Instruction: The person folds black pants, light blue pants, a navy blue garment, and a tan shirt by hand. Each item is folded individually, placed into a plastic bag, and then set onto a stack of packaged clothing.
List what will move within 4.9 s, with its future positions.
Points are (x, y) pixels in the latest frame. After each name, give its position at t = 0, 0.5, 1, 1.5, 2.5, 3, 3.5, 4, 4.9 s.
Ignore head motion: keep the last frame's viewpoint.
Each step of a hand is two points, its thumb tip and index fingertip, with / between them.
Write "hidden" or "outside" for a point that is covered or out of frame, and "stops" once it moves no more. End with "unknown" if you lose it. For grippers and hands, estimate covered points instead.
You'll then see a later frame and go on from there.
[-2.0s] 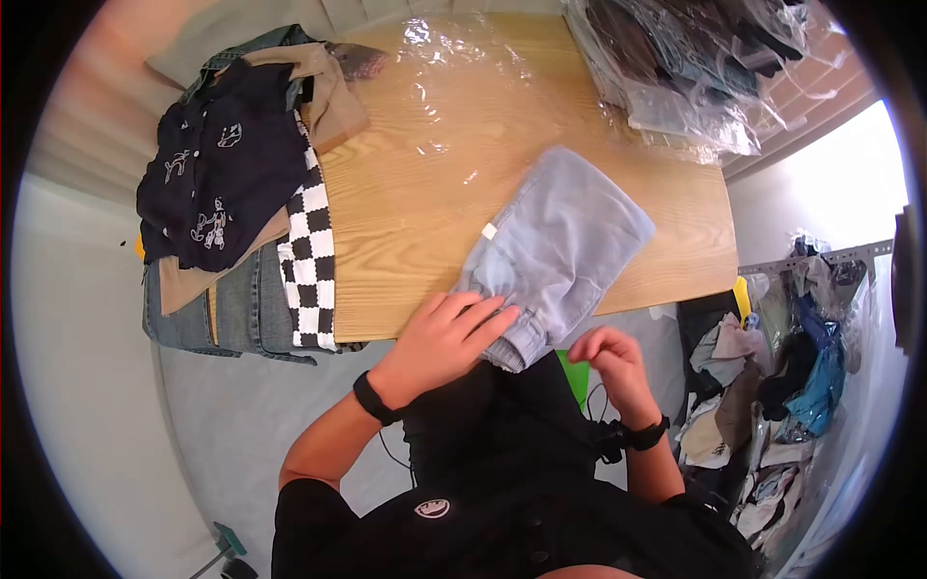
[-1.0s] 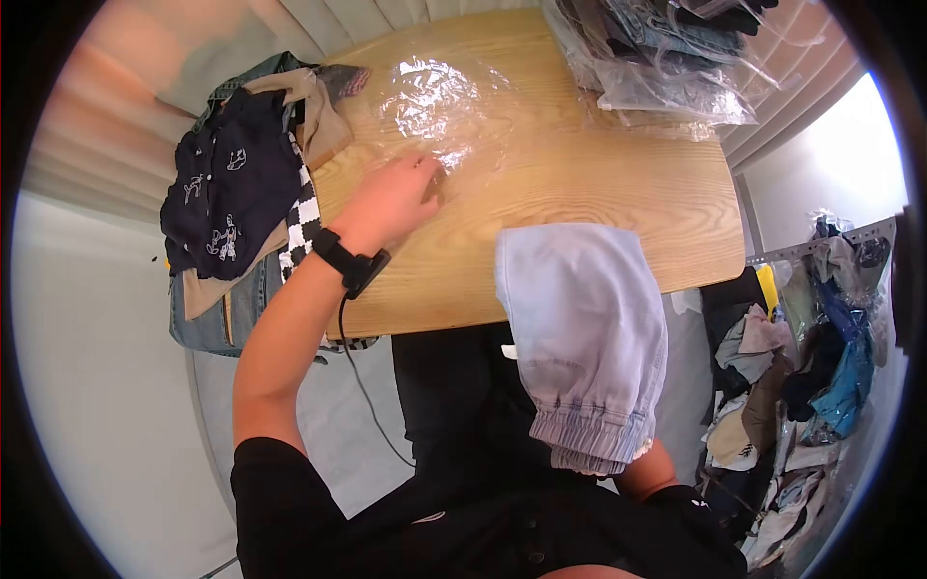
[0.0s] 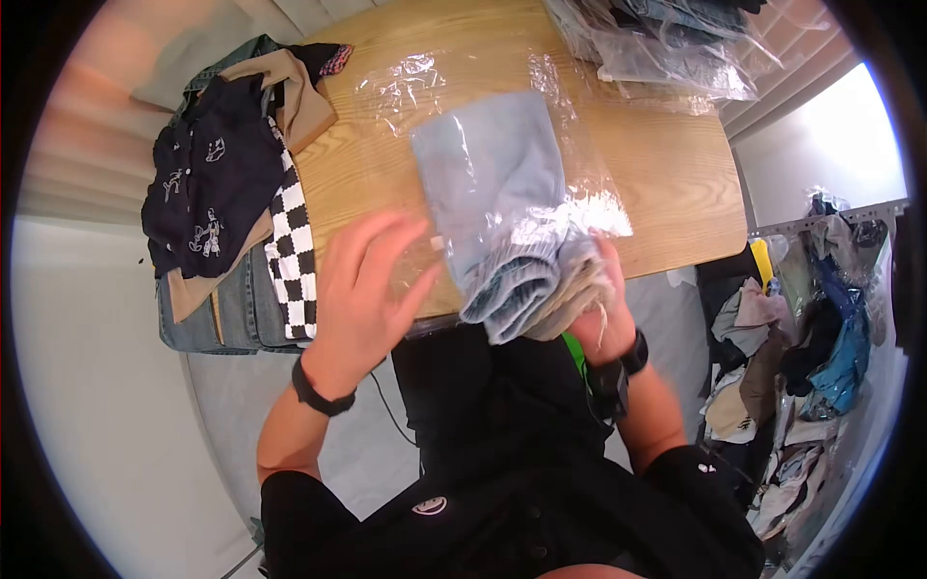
light blue pants: hidden (460, 154) (467, 152) (475, 151) (487, 68) (488, 118) (488, 118) (495, 191) hidden
clear plastic bag: (485, 166) (470, 142) (469, 147) (476, 151) (471, 117) (475, 161) (468, 183) (474, 211) hidden
left hand: (424, 270)/(424, 238) (406, 268)/(403, 258) (473, 270)/(479, 234) (490, 289)/(499, 249) (465, 266)/(442, 222) (470, 318)/(473, 290) (505, 334)/(520, 314) (542, 412)/(567, 404) (417, 241)/(416, 231)

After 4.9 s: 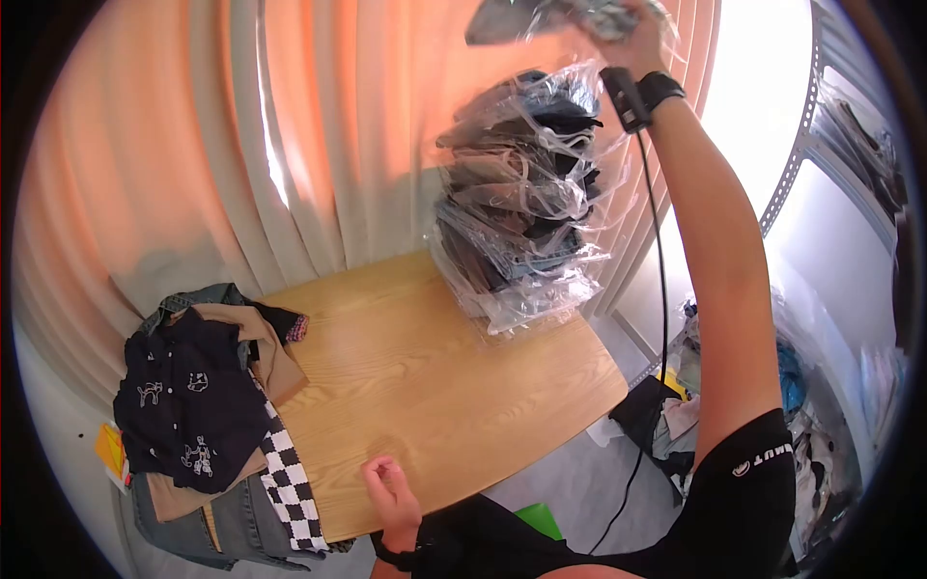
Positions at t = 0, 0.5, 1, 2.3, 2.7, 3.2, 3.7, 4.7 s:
light blue pants: (550, 17) (527, 80) (507, 97) hidden hidden hidden hidden hidden
clear plastic bag: (562, 20) (530, 77) (509, 93) hidden hidden hidden hidden hidden
navy embroidered shirt: (188, 398) (188, 398) (188, 398) (188, 393) (238, 438) (304, 462) (378, 424) (389, 441)
left hand: (397, 466)/(394, 460) (399, 465)/(397, 459) (409, 465)/(401, 459) (218, 404)/(209, 384) (338, 470)/(338, 449) (419, 534)/(433, 525) (368, 518)/(357, 491) (373, 550)/(367, 543)
right hand: outside (578, 44)/(565, 49) (635, 106)/(620, 88) (528, 435)/(527, 435) (459, 454)/(444, 448) (381, 394)/(373, 397) (477, 333)/(472, 325) (526, 469)/(519, 456)

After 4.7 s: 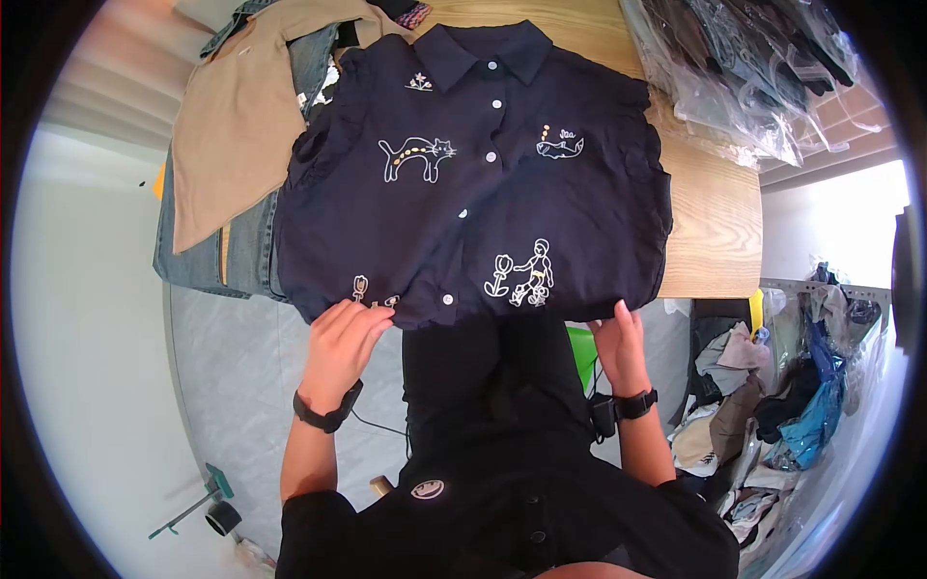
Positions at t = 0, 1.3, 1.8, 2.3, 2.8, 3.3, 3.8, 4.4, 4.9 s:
navy embroidered shirt: (478, 181) (420, 215) (362, 205) (376, 197) (447, 147) (473, 175) (484, 188) (480, 184) (492, 220)
left hand: (392, 323)/(388, 312) (421, 413)/(404, 361) (288, 300)/(293, 297) (301, 307)/(299, 283) (395, 279)/(362, 235) (408, 364)/(422, 314) (404, 334)/(415, 311) (398, 323)/(384, 290) (422, 335)/(392, 283)
right hand: (621, 301)/(620, 278) (620, 61)/(602, 64) (417, 70)/(447, 33) (479, 61)/(503, 28) (551, 44)/(568, 20) (593, 285)/(582, 239) (612, 303)/(598, 281) (609, 294)/(590, 278) (615, 315)/(611, 301)

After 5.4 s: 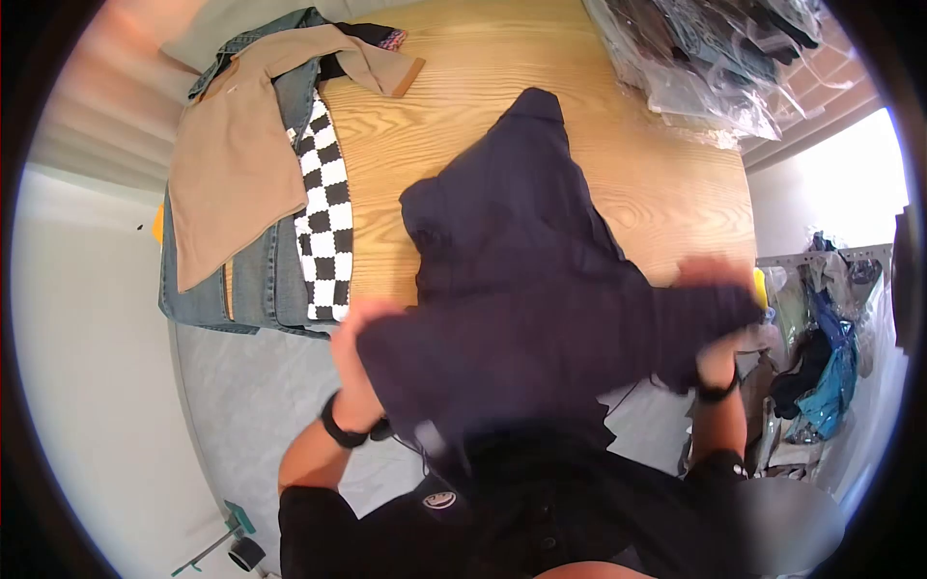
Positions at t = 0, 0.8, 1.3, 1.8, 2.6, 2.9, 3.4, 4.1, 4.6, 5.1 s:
navy embroidered shirt: (529, 297) (516, 213) (523, 214) (522, 212) (512, 222) (514, 223) (529, 209) (534, 190) stops
clear plastic bag: hidden hidden hidden hidden hidden hidden hidden (896, 328) hidden (633, 113)
left hand: (412, 326)/(409, 311) (449, 301)/(398, 235) (432, 232)/(451, 206) (419, 262)/(393, 244) (456, 338)/(423, 319) (445, 342)/(414, 317) (440, 306)/(419, 289) (435, 261)/(425, 252) (440, 259)/(423, 247) (491, 320)/(422, 237)
right hand: (679, 277)/(684, 272) (612, 186)/(620, 152) (535, 303)/(522, 268) (570, 313)/(562, 287) (628, 253)/(634, 235) (628, 251)/(635, 234) (875, 300)/(883, 294) unknown

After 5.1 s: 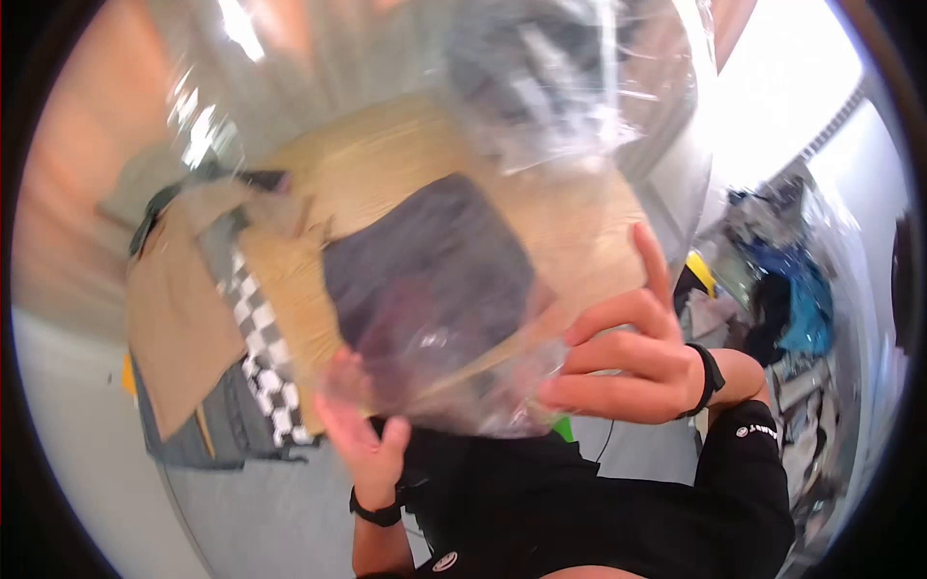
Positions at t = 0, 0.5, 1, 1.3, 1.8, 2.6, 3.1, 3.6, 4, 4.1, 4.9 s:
navy embroidered shirt: (427, 287) (427, 287) (427, 287) (434, 284) (503, 355) (502, 410) hidden hidden hidden hidden hidden
clear plastic bag: (435, 217) (355, 267) (386, 240) (386, 240) (386, 240) (357, 252) (376, 261) (401, 267) (394, 247) stops
left hand: (405, 411)/(333, 361) (309, 357)/(312, 351) (403, 372)/(366, 327) (422, 381)/(418, 339) (563, 437)/(559, 389) (334, 328)/(333, 319) (351, 348)/(350, 319) (340, 349)/(352, 316) (313, 353)/(338, 314) (310, 350)/(335, 309) (340, 341)/(339, 321)
right hand: (569, 365)/(574, 366) (484, 331)/(466, 268) (566, 292)/(562, 263) (575, 331)/(573, 308) (533, 391)/(506, 370) (531, 386)/(504, 363) unknown

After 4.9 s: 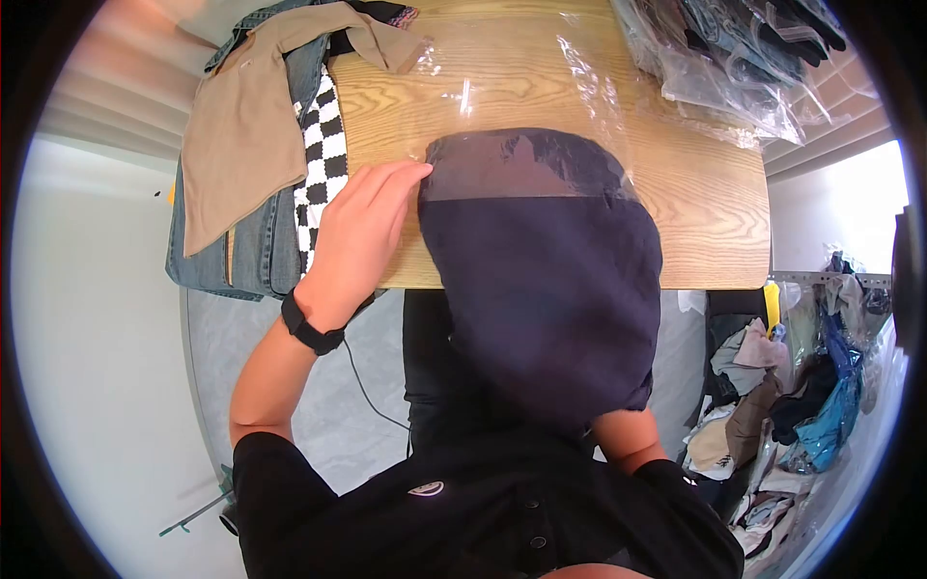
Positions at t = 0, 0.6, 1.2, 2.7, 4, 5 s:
navy embroidered shirt: hidden hidden hidden (500, 152) (530, 166) (520, 131)
clear plastic bag: (521, 104) (510, 101) (500, 102) (491, 102) (527, 126) (529, 118)
left hand: (414, 193)/(422, 169) (447, 298)/(451, 272) (516, 269)/(520, 230) (504, 279)/(510, 220) (504, 282)/(508, 244) (505, 265)/(491, 193)

